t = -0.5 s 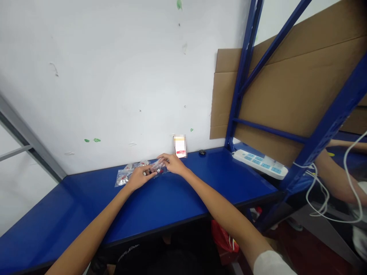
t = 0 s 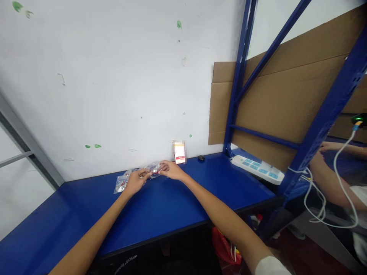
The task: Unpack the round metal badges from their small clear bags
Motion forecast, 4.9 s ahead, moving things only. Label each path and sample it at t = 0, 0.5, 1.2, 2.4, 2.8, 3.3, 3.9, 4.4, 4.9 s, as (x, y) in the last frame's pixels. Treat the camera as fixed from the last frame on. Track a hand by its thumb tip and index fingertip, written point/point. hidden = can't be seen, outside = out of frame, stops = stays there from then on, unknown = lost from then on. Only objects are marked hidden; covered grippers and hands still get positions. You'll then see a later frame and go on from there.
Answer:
small clear bag of badges: (153, 170) (155, 170) (155, 170) (156, 176) (173, 173) (173, 173) (168, 173) (168, 170) (172, 171)
left hand: (152, 172)/(152, 172) (152, 172)/(151, 172) (152, 173)/(152, 173) (153, 170)/(155, 174) (140, 167)/(141, 169) (131, 168)/(131, 168) (123, 173)/(125, 172) (131, 172)/(131, 172) (133, 168)/(135, 167)
right hand: (158, 172)/(157, 166) (157, 172)/(159, 171) (157, 173)/(159, 172) (159, 174)/(153, 177) (180, 156)/(177, 154) (184, 154)/(181, 146) (168, 168)/(162, 168) (167, 169)/(163, 171) (172, 178)/(169, 171)

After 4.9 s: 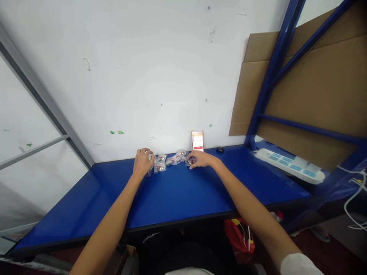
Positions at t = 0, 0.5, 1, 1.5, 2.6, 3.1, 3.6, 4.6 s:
small clear bag of badges: (190, 160) (185, 158) (178, 160) (179, 160) (180, 157) (183, 152) (181, 155) (174, 169)
left hand: (153, 155)/(154, 154) (174, 162)/(176, 163) (178, 160)/(173, 159) (175, 162)/(174, 161) (174, 163)/(175, 161) (174, 164)/(175, 161) (171, 161)/(171, 157) (176, 161)/(175, 159)
right hand: (191, 168)/(187, 161) (188, 157)/(184, 156) (181, 157)/(179, 155) (181, 156)/(179, 154) (183, 153)/(181, 150) (191, 144)/(190, 141) (185, 153)/(186, 149) (178, 161)/(180, 159)

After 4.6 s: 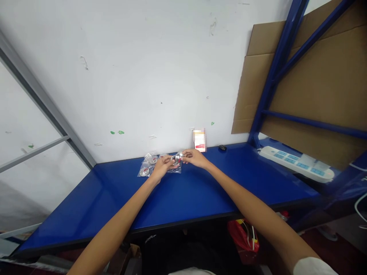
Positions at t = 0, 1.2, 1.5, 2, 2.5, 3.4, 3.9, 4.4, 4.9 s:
round metal badge: (173, 160) (175, 161) (175, 162) (174, 162) (179, 166) (181, 169) stops
right hand: (180, 160)/(181, 158) (180, 159)/(181, 156) (181, 157)/(182, 155) (181, 157)/(182, 155) (184, 151)/(185, 151) (184, 153)/(186, 151) (178, 161)/(181, 159) (180, 161)/(180, 160) (180, 158)/(178, 157)

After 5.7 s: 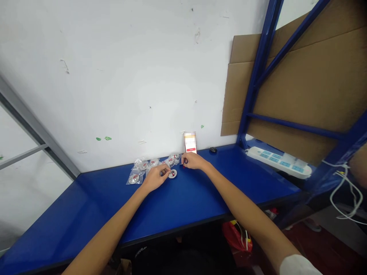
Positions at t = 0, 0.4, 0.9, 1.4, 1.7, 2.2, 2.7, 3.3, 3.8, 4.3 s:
round metal badge: (173, 173) (173, 173) (173, 173) (173, 175) (173, 173) (171, 169) (169, 165) stops
round metal badge: (185, 161) (185, 163) (183, 164) (182, 166) (180, 171) hidden hidden hidden hidden hidden
left hand: (170, 172)/(171, 173) (169, 171)/(171, 172) (172, 174)/(175, 172) (173, 175)/(175, 176) (172, 175)/(175, 175) (170, 174)/(173, 173) (171, 168)/(171, 170) (169, 167)/(170, 168) (165, 166)/(166, 167) (166, 167)/(167, 164)
right hand: (186, 165)/(183, 165) (189, 167)/(182, 167) (190, 163)/(183, 165) (183, 166)/(177, 169) (180, 177)/(173, 173) (174, 170)/(174, 171) (172, 168)/(172, 163) (174, 165)/(173, 167) (167, 169)/(169, 166) (166, 163)/(168, 168)

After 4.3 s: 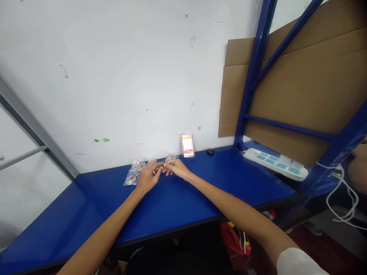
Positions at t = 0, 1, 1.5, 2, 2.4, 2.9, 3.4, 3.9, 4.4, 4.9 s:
round metal badge: (163, 166) (180, 166) (175, 170) (173, 175) (171, 176) (168, 172) (166, 171) stops
left hand: (161, 168)/(163, 165) (162, 169)/(164, 167) (163, 171)/(166, 169) (167, 178)/(171, 174) (168, 177)/(171, 176) (165, 171)/(168, 171) (164, 168)/(166, 167) (164, 168)/(163, 169) (165, 171)/(165, 166) (167, 172)/(165, 168)
right hand: (162, 164)/(164, 169) (190, 167)/(191, 167) (181, 170)/(182, 170) (179, 174)/(179, 174) (175, 176)/(178, 175) (177, 170)/(180, 170) (170, 175)/(167, 167) (165, 175)/(161, 166) (165, 176)/(162, 167) (165, 178)/(162, 169)

